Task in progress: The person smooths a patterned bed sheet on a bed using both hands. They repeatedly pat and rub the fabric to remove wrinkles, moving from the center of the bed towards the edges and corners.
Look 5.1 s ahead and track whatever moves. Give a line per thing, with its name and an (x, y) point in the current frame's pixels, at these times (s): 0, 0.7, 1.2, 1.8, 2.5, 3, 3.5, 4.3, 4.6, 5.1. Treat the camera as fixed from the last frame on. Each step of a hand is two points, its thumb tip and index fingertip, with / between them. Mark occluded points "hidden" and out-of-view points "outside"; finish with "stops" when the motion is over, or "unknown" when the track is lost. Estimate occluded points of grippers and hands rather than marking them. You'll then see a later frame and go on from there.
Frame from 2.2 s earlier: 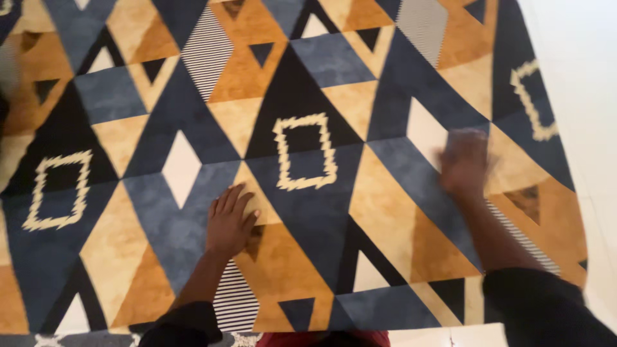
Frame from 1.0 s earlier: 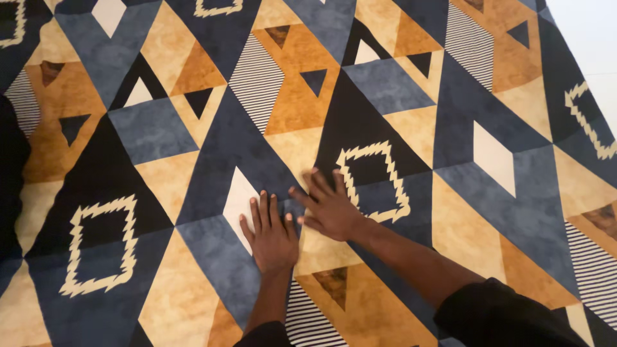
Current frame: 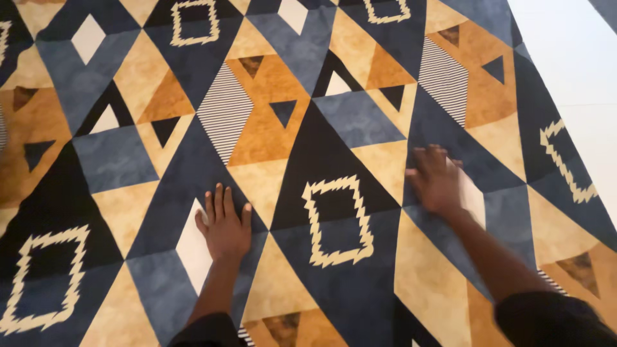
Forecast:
left hand: (246, 204)/(226, 188) (251, 202)/(230, 187) (251, 202)/(229, 187) (151, 207)/(126, 192) (122, 221)/(101, 206) (126, 222)/(106, 208) (120, 226)/(98, 212) (23, 245)/outside (20, 246)/(0, 232) (18, 246)/(0, 231)
right hand: (412, 173)/(423, 152) (531, 144)/(557, 137) (484, 143)/(514, 142) (281, 168)/(296, 141) (223, 169)/(240, 147) (203, 196)/(202, 172) (152, 222)/(151, 194) (76, 253)/(78, 226) (65, 226)/(66, 196) (18, 227)/(23, 208)

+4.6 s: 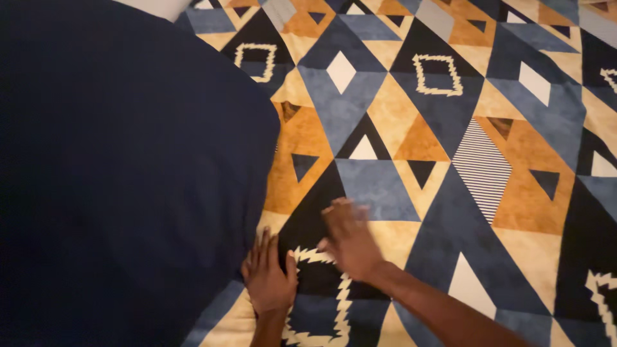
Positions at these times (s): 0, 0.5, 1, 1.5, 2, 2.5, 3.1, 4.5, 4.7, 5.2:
left hand: (287, 251)/(271, 232) (284, 250)/(270, 231) (286, 250)/(272, 230) (287, 248)/(272, 232) (289, 265)/(274, 245) (254, 344)/(230, 323) outside outside outside outside
right hand: (326, 241)/(330, 211) (285, 232)/(283, 212) (276, 215)/(270, 197) (275, 235)/(260, 219) (329, 248)/(337, 221) (282, 283)/(292, 244) outside/(249, 313) outside outside outside

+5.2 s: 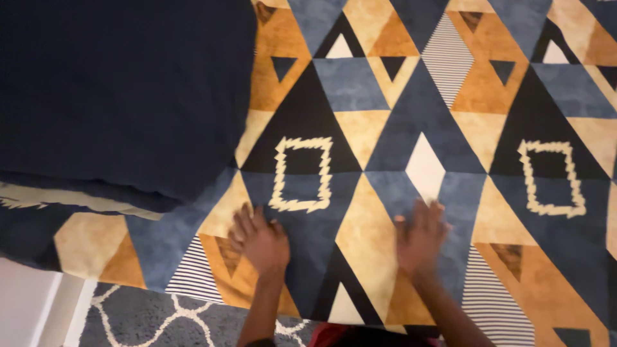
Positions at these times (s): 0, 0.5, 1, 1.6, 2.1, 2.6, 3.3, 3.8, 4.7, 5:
left hand: (280, 219)/(263, 203) (322, 223)/(308, 206) (308, 227)/(299, 213) (378, 231)/(375, 208) (372, 234)/(371, 214) (367, 228)/(368, 208) (347, 164)/(341, 145) (350, 166)/(342, 145) (387, 167)/(374, 150) (387, 166)/(374, 150)
right hand: (388, 222)/(407, 200) (409, 231)/(434, 214) (405, 281)/(415, 250) (404, 254)/(415, 221) (463, 232)/(479, 213) (484, 206)/(508, 185) (389, 177)/(397, 150) (358, 157)/(368, 134) (431, 173)/(445, 148) (496, 159)/(520, 147)

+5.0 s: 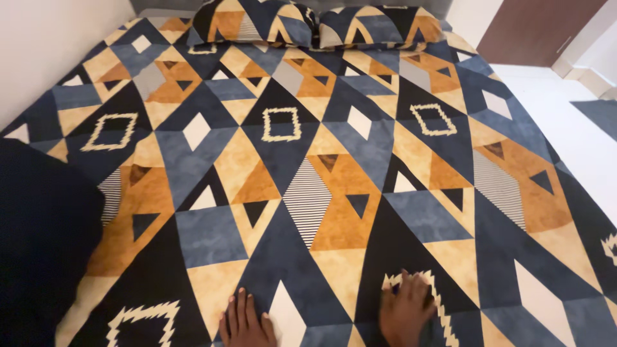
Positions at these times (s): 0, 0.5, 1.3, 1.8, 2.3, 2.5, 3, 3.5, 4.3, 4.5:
left hand: (263, 311)/(247, 293) (265, 308)/(249, 291) (264, 308)/(249, 290) (262, 308)/(247, 291) (259, 309)/(245, 292) (262, 310)/(244, 292) (365, 318)/(342, 295) (379, 319)/(355, 294) outside outside
right hand: (375, 284)/(395, 266) (387, 271)/(398, 249) (374, 220)/(395, 204) (365, 222)/(386, 205) (386, 241)/(407, 221) (361, 267)/(371, 239) (429, 289)/(438, 265) (516, 299)/(531, 287) outside outside

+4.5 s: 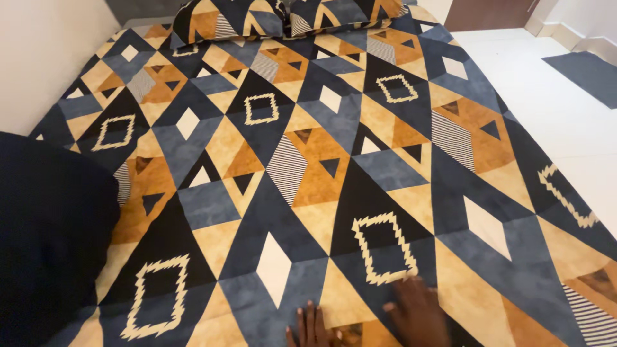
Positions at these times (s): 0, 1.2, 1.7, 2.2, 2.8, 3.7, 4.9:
left hand: (336, 326)/(317, 307) (358, 328)/(341, 309) (362, 329)/(344, 312) (363, 326)/(345, 309) (361, 328)/(343, 309) outside/(341, 326) (438, 340)/(418, 313)
right hand: (391, 308)/(401, 282) (411, 343)/(413, 307) (406, 337)/(411, 305) (481, 305)/(491, 283) (441, 334)/(443, 308) (375, 344)/(380, 313) (478, 342)/(487, 310)

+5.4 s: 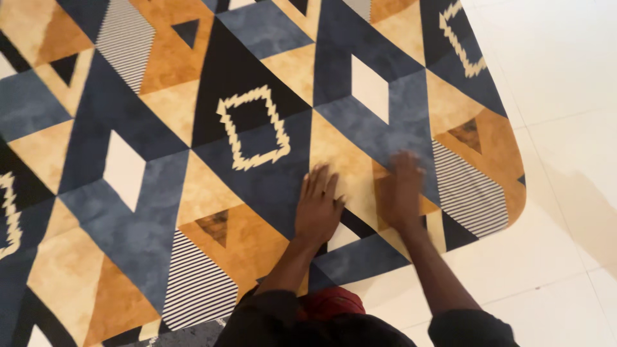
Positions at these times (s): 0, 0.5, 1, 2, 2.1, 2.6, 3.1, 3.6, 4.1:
left hand: (340, 196)/(331, 173) (355, 191)/(347, 169) (348, 180)/(339, 157) (320, 126)/(306, 108) (321, 126)/(305, 108) (316, 122)/(301, 104) (318, 121)/(305, 103) (316, 121)/(302, 102) (317, 130)/(301, 110)
right hand: (384, 181)/(398, 158) (461, 178)/(488, 164) (417, 165)/(443, 145) (370, 126)/(374, 98) (420, 107)/(433, 85) (355, 98)/(358, 69) (357, 75)/(364, 49) (440, 53)/(462, 37) (396, 88)/(405, 68)

